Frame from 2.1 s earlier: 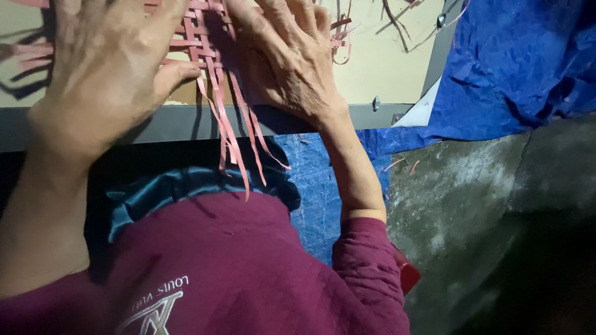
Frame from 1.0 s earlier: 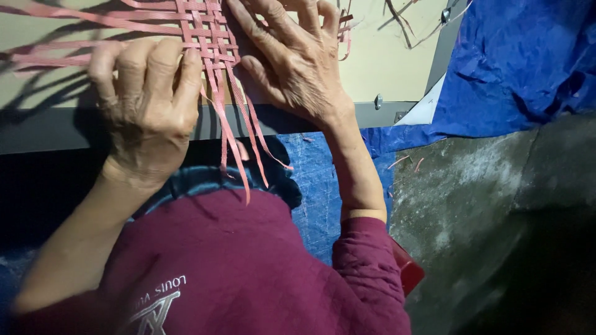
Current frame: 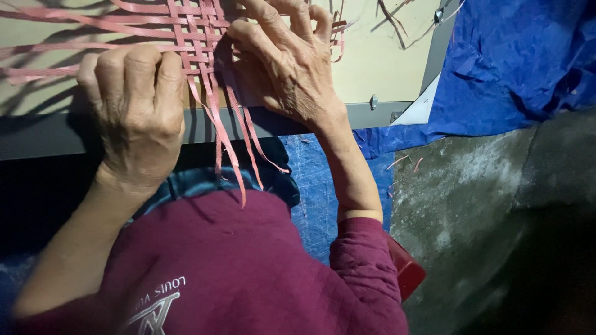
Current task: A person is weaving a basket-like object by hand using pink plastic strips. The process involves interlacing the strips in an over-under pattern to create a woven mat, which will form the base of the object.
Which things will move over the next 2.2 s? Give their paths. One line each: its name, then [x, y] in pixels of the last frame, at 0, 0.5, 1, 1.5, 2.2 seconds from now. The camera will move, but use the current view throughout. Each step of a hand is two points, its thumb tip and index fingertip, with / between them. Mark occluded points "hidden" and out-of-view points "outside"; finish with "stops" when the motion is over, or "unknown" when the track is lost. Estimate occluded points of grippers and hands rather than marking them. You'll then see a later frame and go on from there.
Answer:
pink woven strip mat: [196, 37] [200, 37] [205, 37] [209, 36] [210, 35]
left hand: [155, 50]/[172, 65] [157, 53]/[173, 69] [185, 48]/[196, 67] [179, 49]/[199, 76] [187, 38]/[204, 69]
right hand: [229, 45]/[233, 35] [244, 68]/[244, 62] [250, 55]/[247, 64] [250, 60]/[252, 71] [234, 92]/[226, 82]

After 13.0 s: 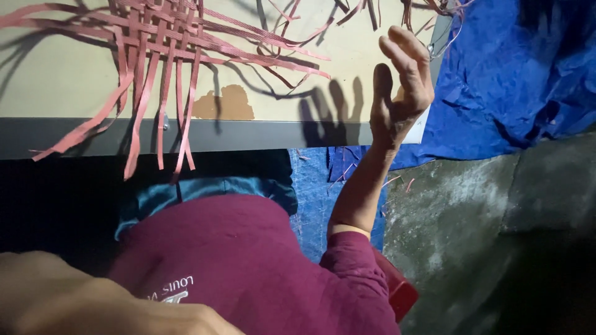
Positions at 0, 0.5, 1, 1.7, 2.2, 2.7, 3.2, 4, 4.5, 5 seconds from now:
pink woven strip mat: [156, 26] [156, 26] [160, 27] [186, 58] [187, 66] [188, 68] [188, 70] [185, 73] stops
right hand: [382, 59]/[384, 41] [329, 106]/[330, 86] [202, 75]/[187, 39] [217, 121]/[215, 72] [223, 125]/[216, 79] [220, 128]/[214, 82] [221, 126]/[214, 82] [218, 120]/[212, 83] [217, 125]/[212, 85] [218, 120]/[212, 86]

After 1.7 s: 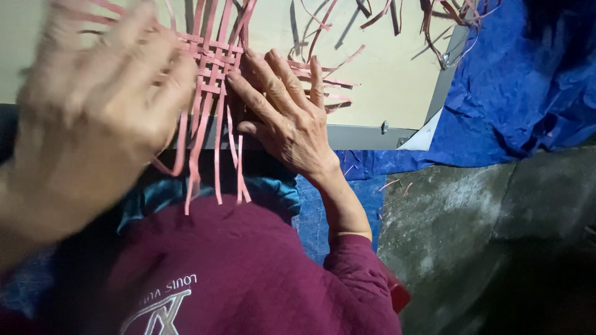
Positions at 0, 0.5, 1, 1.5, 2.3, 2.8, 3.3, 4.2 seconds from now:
pink woven strip mat: [207, 63] [207, 70] [208, 73] [209, 75] [205, 78] stops
left hand: [171, 45]/[182, 55] [170, 131]/[149, 19] [183, 144]/[167, 7] [180, 121]/outside [189, 97]/[177, 2] [171, 121]/[166, 9] [181, 115]/[174, 19] [174, 69]/[157, 78]
right hand: [233, 126]/[233, 77] [238, 130]/[234, 83] [235, 133]/[232, 87] [236, 131]/[232, 87] [232, 124]/[230, 88] stops

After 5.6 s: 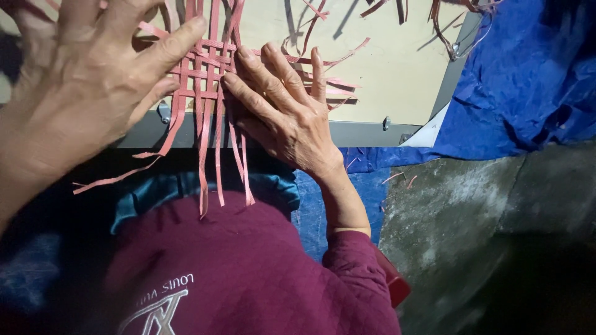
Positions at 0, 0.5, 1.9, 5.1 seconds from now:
pink woven strip mat: [202, 68] [206, 70] [199, 66] [236, 65]
left hand: [175, 83]/[191, 18] [171, 70]/[229, 16] outside [205, 47]/outside

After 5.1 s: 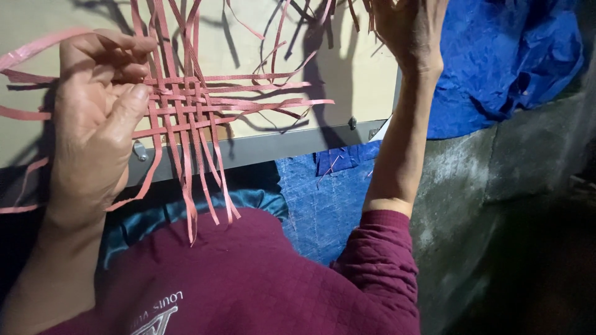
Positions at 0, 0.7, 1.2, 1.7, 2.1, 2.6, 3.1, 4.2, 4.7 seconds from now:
pink woven strip mat: [179, 102] [179, 99] [180, 99] [173, 105] [170, 103] [169, 106] stops
loose pink plastic strip: hidden hidden hidden [171, 64] [170, 63] [169, 68] [165, 74] [172, 63] hidden
left hand: [145, 91]/[128, 48] [145, 86]/[128, 48] [145, 83]/[150, 78] [131, 90]/[155, 78] [107, 97]/[102, 43] [97, 76]/[92, 51] [117, 32]/[96, 59] [102, 73]/[106, 69] [109, 85]/[111, 31]

